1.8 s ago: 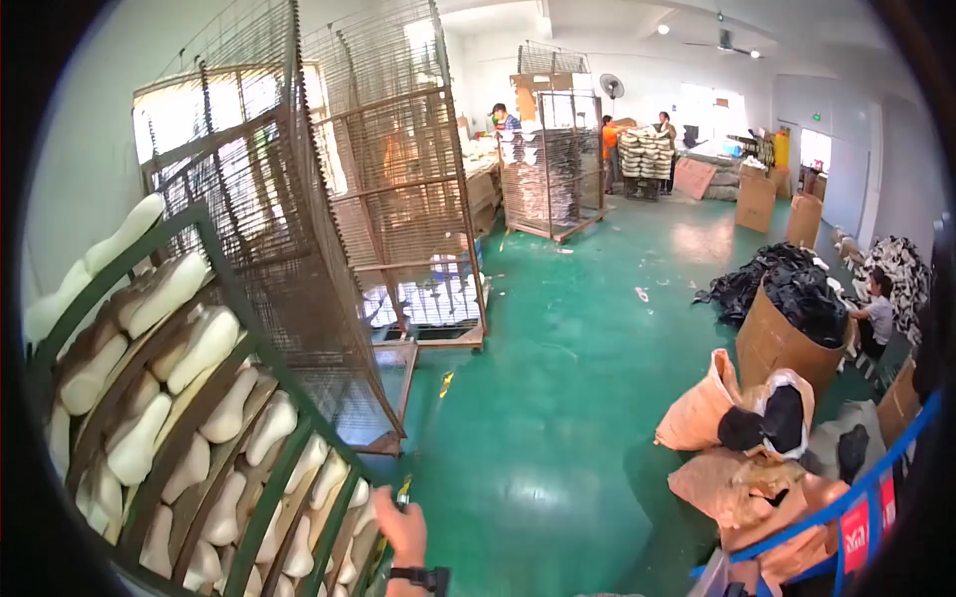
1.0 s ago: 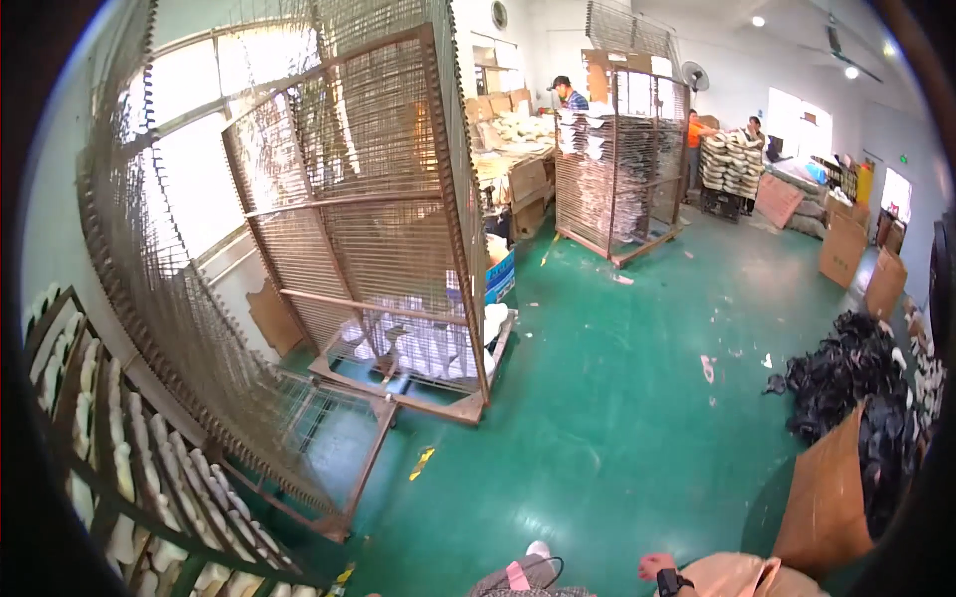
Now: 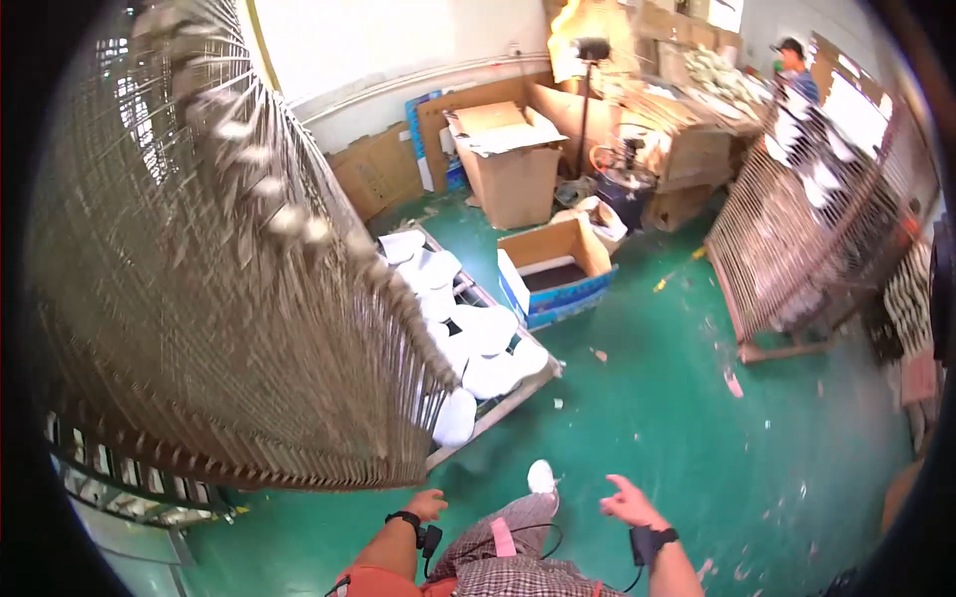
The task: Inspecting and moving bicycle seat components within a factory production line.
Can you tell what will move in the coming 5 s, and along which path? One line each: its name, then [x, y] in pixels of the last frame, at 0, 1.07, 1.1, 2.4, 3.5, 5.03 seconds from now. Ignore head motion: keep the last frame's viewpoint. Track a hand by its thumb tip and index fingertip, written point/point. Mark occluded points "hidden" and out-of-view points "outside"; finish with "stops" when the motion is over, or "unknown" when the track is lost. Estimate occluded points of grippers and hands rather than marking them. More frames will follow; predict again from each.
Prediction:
left hand: [446, 500]/[443, 492] [560, 432]/[553, 437] [559, 424]/[551, 429] [599, 382]/[596, 394] [500, 223]/[494, 219] [513, 149]/[510, 147]
right hand: [603, 504]/[608, 482] [542, 285]/[527, 272] [537, 274]/[523, 261] [505, 254]/[488, 254] [564, 261]/[556, 267] [597, 62]/[586, 64]

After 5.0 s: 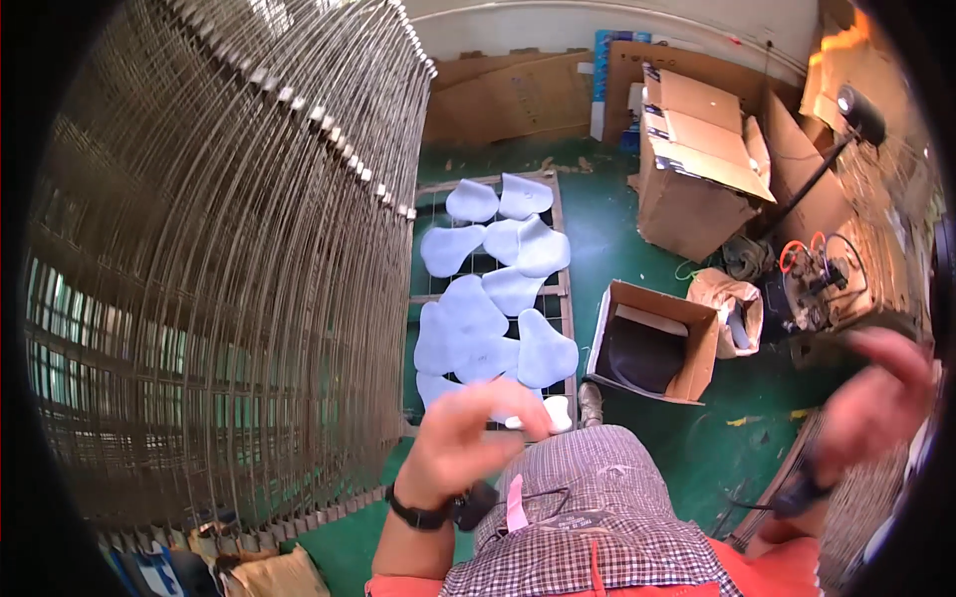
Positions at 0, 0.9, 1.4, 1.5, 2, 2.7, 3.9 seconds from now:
pale blue saddle cover: [435, 391] [435, 391] [435, 391] [435, 391] [451, 405] [426, 402] [422, 418]
pale blue saddle cover: [544, 352] [544, 352] [544, 352] [546, 348] [533, 348] [442, 418] hidden
pale blue saddle cover: [433, 340] [433, 340] [433, 340] [433, 340] [433, 340] [433, 340] [453, 410]
left hand: [526, 443]/[530, 428] [529, 441]/[523, 439] [457, 428]/[448, 426] [440, 421]/[433, 424] [444, 429]/[439, 430] [442, 457]/[446, 457] [440, 459]/[446, 454]
right hand: [885, 398]/[873, 356] [564, 299]/[565, 284] [584, 351]/[598, 339] [583, 353]/[593, 343] [571, 348]/[577, 342] [460, 409]/[456, 404] [474, 427]/[467, 424]

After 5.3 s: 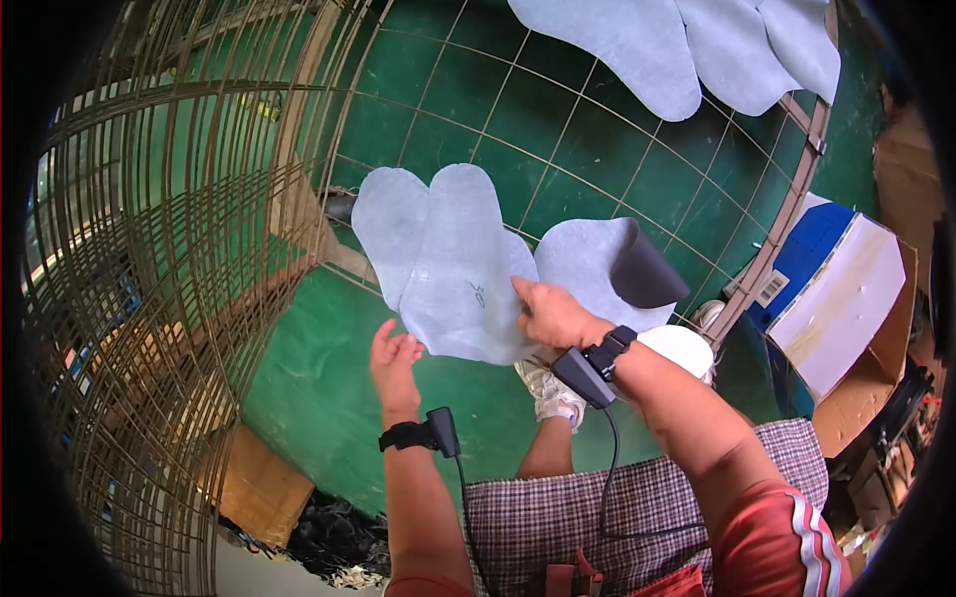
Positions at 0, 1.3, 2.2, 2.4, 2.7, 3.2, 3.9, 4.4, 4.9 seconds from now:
pale blue saddle cover: [605, 269] [658, 277] [459, 286] [442, 256] [450, 267] [456, 257] [456, 257] hidden hidden
pale blue saddle cover: [620, 37] [620, 37] [620, 37] [620, 37] [620, 37] [611, 13] [507, 358] [451, 263] [451, 263]
pale blue saddle cover: [732, 54] [732, 54] [732, 54] [732, 54] [732, 54] [732, 54] [732, 54] [732, 54] [676, 71]
left hand: [404, 335]/[395, 323] [643, 272]/[636, 258] [428, 310]/[408, 279] [408, 302]/[379, 256] [414, 306]/[388, 285] [394, 258]/[359, 238] [473, 343]/[469, 313] [388, 292]/[354, 274] [397, 282]/[382, 251]
right hand: [531, 316]/[512, 291] [715, 207]/[706, 175] [550, 299]/[558, 274] [540, 260]/[528, 253] [544, 263]/[553, 236] [686, 96]/[693, 104] [507, 283]/[471, 265] [756, 115]/[753, 127] [737, 126]/[729, 116]

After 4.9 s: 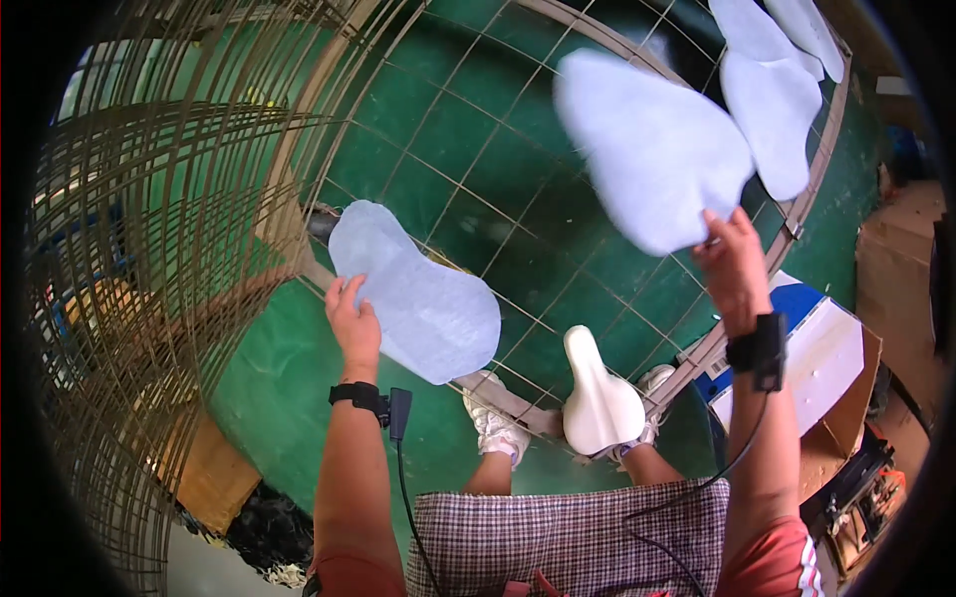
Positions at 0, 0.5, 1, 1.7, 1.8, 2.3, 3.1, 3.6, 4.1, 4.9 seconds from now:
blue and white cardboard box: [819, 373] [819, 373] [819, 373] [819, 373] [819, 373] [819, 373] [819, 373] [855, 435] [777, 433] [746, 476]
pale blue saddle cover: [657, 149] [562, 324] [386, 327] [412, 297] [412, 297] [412, 297] hidden hidden hidden hidden
pale blue saddle cover: [772, 119] [772, 119] [772, 119] [763, 103] [761, 103] [505, 183] [414, 303] stops
left hand: [365, 305]/[355, 275] [366, 294]/[342, 265] [296, 331]/[319, 319] [343, 315]/[326, 296] [350, 311]/[331, 294] [344, 299]/[335, 291] [350, 365]/[336, 349] [413, 427]/[400, 404] [455, 481]/[448, 460] [435, 513]/[428, 481]
right hand: [706, 211]/[702, 199] [595, 374]/[576, 361] [435, 381]/[410, 371] [764, 171]/[761, 141] [761, 166]/[752, 153] [554, 315]/[524, 300] [613, 390]/[607, 368] [742, 461]/[775, 442] [703, 513]/[707, 502] [645, 552]/[642, 548]

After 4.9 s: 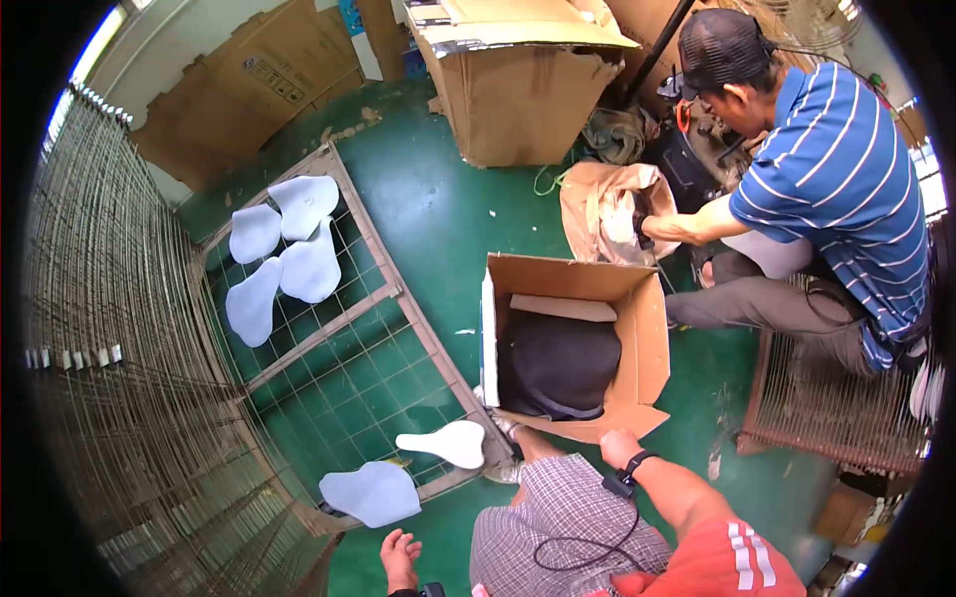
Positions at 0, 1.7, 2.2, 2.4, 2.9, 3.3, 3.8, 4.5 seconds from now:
blue and white cardboard box: [574, 346] [649, 437] [604, 451] [576, 459] [523, 469] stops
pale blue saddle cover: [311, 267] [311, 267] [311, 267] [311, 267] [311, 267] [311, 267] [320, 271] [363, 306]
pale blue saddle cover marked L2: [305, 204] [305, 204] [305, 204] [305, 204] [305, 204] [305, 204] [301, 206] [272, 191]
left hand: [404, 537]/[398, 530] [618, 404]/[618, 376] [398, 488]/[393, 481] [392, 525]/[383, 524] [347, 386]/[348, 386] [309, 336]/[312, 340] [313, 302]/[314, 312] [384, 319]/[386, 328]
right hand: [606, 446]/[607, 446] [636, 509]/[639, 512] [640, 387]/[638, 394] [553, 354]/[554, 361] [447, 300]/[447, 307] [363, 201]/[365, 200] [334, 181]/[341, 167] [299, 170]/[295, 170]

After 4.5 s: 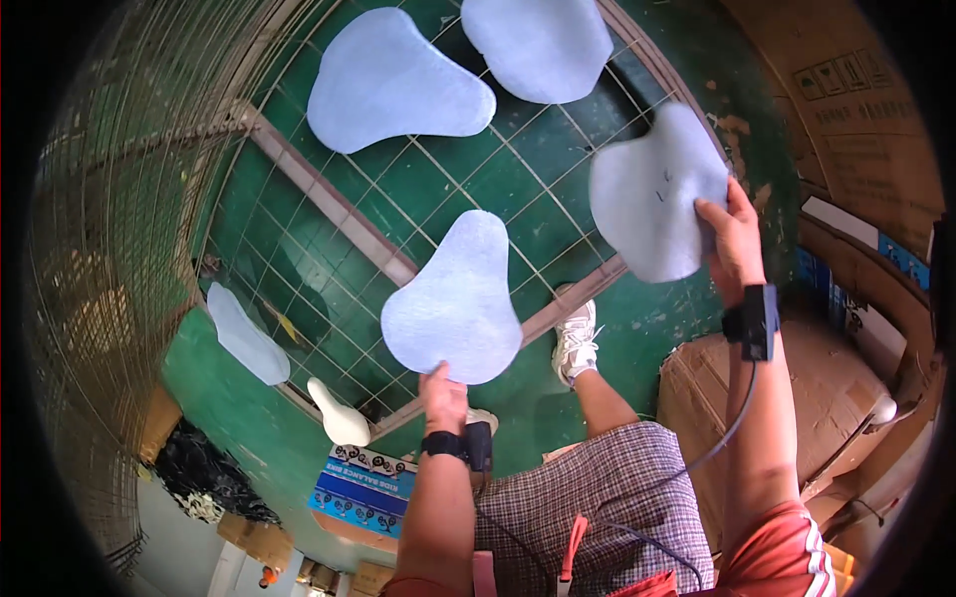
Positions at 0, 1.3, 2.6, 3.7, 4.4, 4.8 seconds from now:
pale blue saddle cover: [456, 306] [475, 212] [464, 183] [459, 187] hidden hidden
pale blue saddle cover marked L2: [659, 194] [459, 302] [465, 277] [474, 274] [404, 265] [404, 265]
pale blue saddle cover: [391, 85] [391, 85] [391, 85] [391, 85] [357, 146] [452, 302]
left hand: [445, 359]/[436, 346] [421, 327]/[409, 319] [433, 329]/[425, 324] [457, 244]/[436, 225] [340, 245]/[266, 211] [406, 313]/[408, 293]
right hand: [697, 201]/[698, 173] [530, 303]/[532, 292] [494, 234]/[479, 177] [489, 165]/[485, 153] [388, 201]/[367, 184] [433, 263]/[406, 251]

